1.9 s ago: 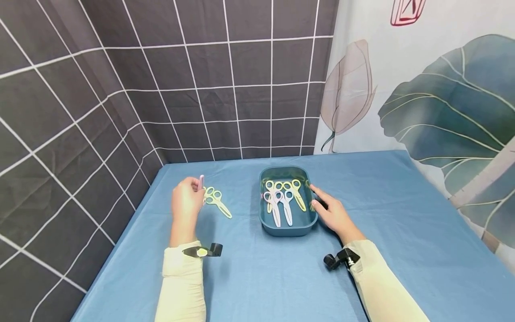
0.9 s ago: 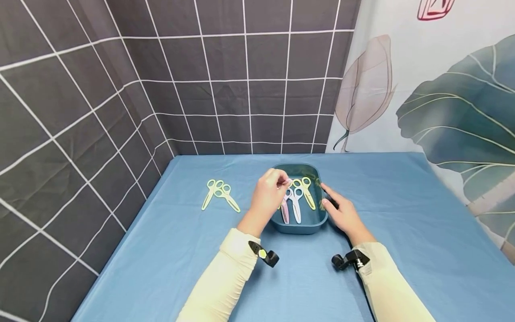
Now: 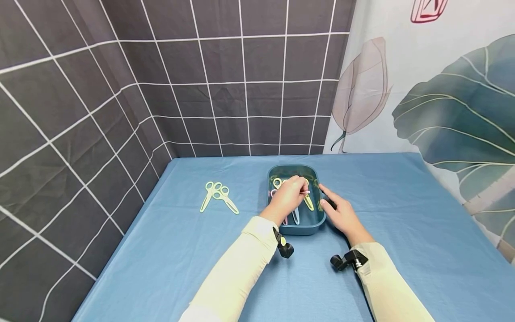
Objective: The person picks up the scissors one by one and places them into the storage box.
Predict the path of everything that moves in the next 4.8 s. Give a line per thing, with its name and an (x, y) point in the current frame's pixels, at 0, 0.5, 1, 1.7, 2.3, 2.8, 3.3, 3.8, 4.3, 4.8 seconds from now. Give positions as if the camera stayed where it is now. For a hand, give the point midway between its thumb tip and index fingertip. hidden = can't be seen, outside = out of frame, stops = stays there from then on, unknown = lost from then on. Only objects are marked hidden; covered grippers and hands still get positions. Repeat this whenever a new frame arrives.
pink scissors: (307, 192) (306, 199) stops
left hand: (309, 193) (307, 198) (310, 208) (313, 207) (304, 189) (257, 165) (222, 175) (207, 197) stops

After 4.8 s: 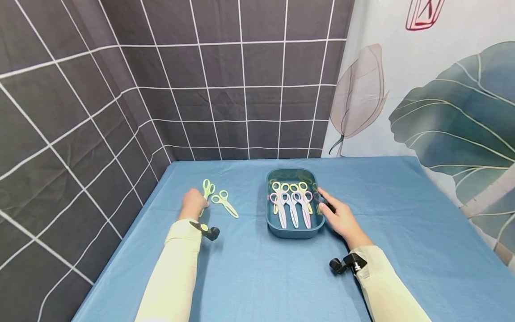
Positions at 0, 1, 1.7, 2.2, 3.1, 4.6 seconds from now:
light green scissors: (206, 194) (219, 173) (254, 172) (272, 176) (283, 186) (282, 186)
left hand: (206, 202) (225, 185) (258, 183) (278, 187) (286, 196) (285, 195)

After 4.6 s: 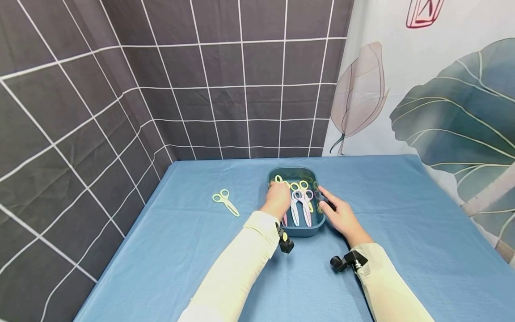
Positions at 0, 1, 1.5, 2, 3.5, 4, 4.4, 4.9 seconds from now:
light green scissors: (282, 184) (285, 185) (283, 190) (280, 196) stops
light green scissors: (226, 202) (226, 202) (226, 202) (226, 202) (230, 197) (236, 188) (257, 176) (284, 178)
left hand: (286, 193) (287, 197) (284, 189) (257, 179) (232, 203) (243, 195) (262, 181) (289, 185)

